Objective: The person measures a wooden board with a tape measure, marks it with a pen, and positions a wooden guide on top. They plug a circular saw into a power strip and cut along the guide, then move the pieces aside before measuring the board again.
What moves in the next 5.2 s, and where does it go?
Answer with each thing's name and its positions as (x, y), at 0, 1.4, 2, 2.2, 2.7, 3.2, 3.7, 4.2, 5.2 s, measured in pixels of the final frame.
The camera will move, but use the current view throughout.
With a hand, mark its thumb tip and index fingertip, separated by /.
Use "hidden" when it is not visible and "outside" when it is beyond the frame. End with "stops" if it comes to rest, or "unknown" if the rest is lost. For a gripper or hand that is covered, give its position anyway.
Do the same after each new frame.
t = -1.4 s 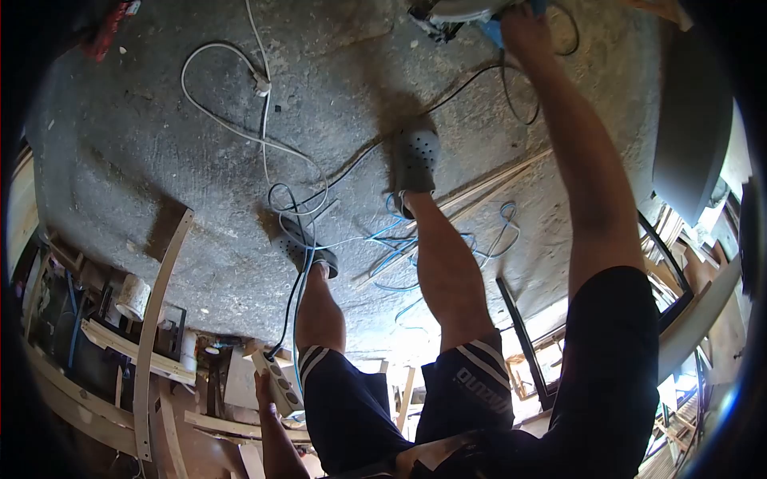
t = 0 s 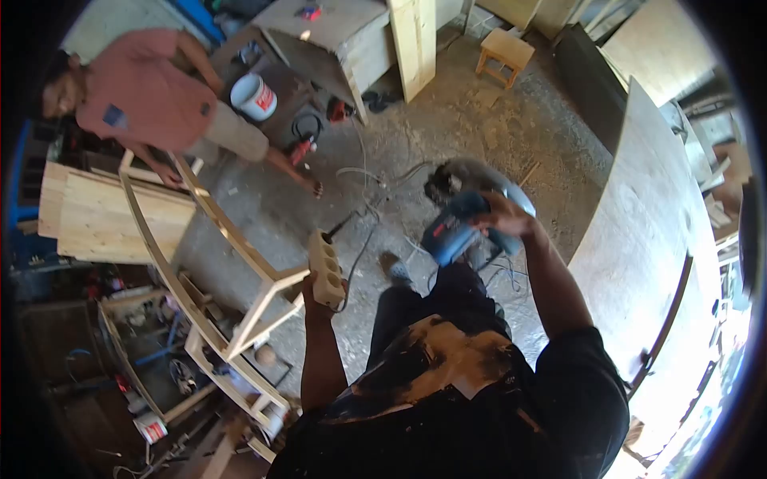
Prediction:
blue circular saw: (473, 218) outside outside outside outside outside (652, 471) (659, 465) (658, 459)
white power strip: (326, 268) (475, 256) (475, 256) (475, 256) (475, 256) (475, 256) (475, 256) hidden hidden
left hand: (307, 272)/(327, 262) (584, 449)/(604, 439) (612, 422)/(607, 419) (620, 442)/(614, 447) outside (641, 475)/(639, 472) (649, 452)/(659, 443) (668, 430)/(672, 424) (675, 417)/(679, 412)

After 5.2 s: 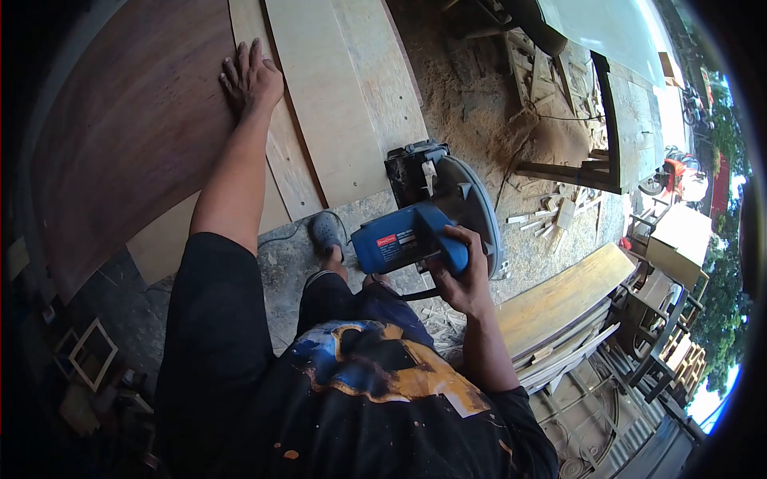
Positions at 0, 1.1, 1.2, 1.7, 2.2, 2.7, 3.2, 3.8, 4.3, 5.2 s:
blue circular saw: (431, 224) (419, 179) (417, 174) (409, 147) (403, 129) (406, 127) (397, 116) (391, 97) (386, 82) (379, 53)
right hand: (433, 261)/(449, 227) (424, 203)/(431, 167) (422, 195)/(429, 159) (412, 163)/(419, 128) (406, 140)/(413, 107) (409, 165)/(444, 114) (403, 152)/(420, 105) (394, 127)/(412, 83) (388, 107)/(408, 66) (377, 75)/(397, 33)

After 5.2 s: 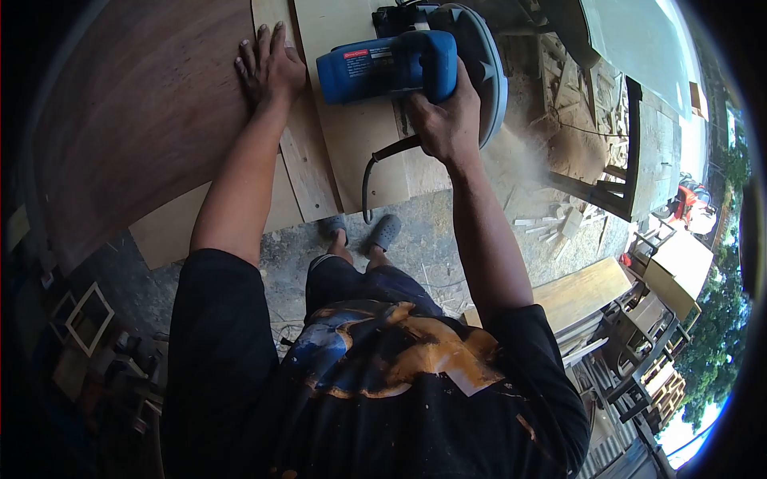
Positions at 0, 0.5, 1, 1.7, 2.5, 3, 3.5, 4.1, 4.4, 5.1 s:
blue circular saw: (418, 67) (413, 45) (416, 60) (429, 134) (412, 57) (406, 33) (402, 15) outside outside outside
right hand: (412, 93)/(440, 46) (407, 69)/(435, 23) (413, 90)/(431, 43) (431, 173)/(447, 132) (413, 80)/(423, 50) (407, 50)/(418, 23) (401, 32)/(415, 7) (395, 5)/outside outside outside

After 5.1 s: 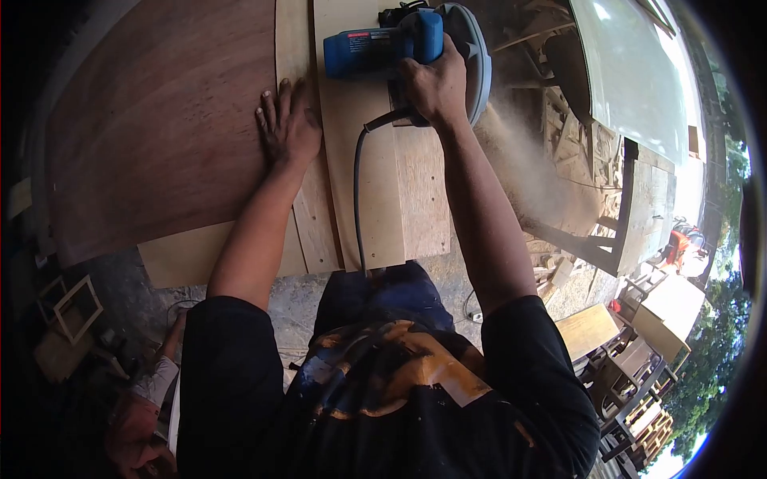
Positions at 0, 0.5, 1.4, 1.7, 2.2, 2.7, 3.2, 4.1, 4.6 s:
blue circular saw: (411, 54) (409, 39) (405, 18) (404, 9) outside outside outside outside outside
right hand: (406, 61)/(424, 39) (405, 47)/(421, 32) (399, 22)/(416, 6) (397, 13)/(415, 0) outside outside outside outside outside

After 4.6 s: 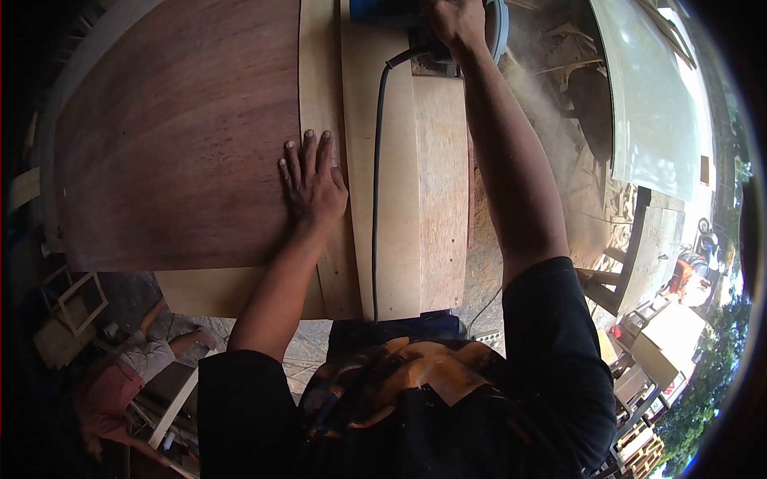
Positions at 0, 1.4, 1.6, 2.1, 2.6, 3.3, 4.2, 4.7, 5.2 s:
blue circular saw: (429, 16) outside outside outside outside outside outside stops

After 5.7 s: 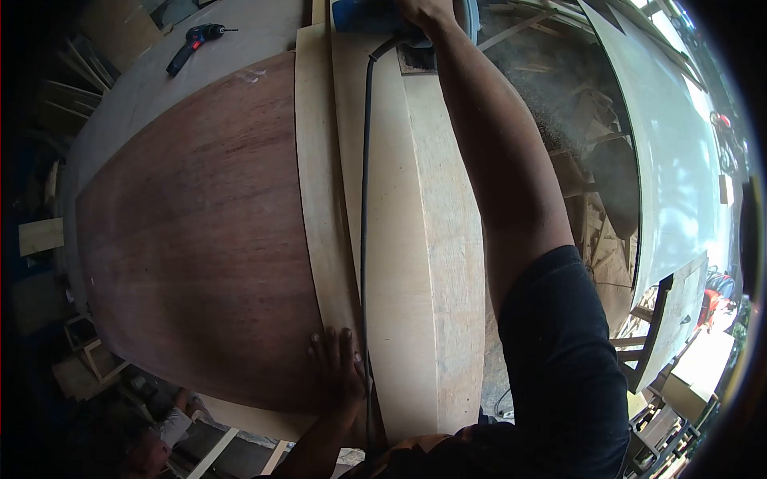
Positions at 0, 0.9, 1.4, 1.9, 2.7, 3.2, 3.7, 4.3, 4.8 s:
blue circular saw: (405, 16) (438, 7) (438, 7) (446, 11) (581, 471) outside outside outside outside
right hand: outside outside outside (408, 18)/(424, 9) outside outside outside outside outside

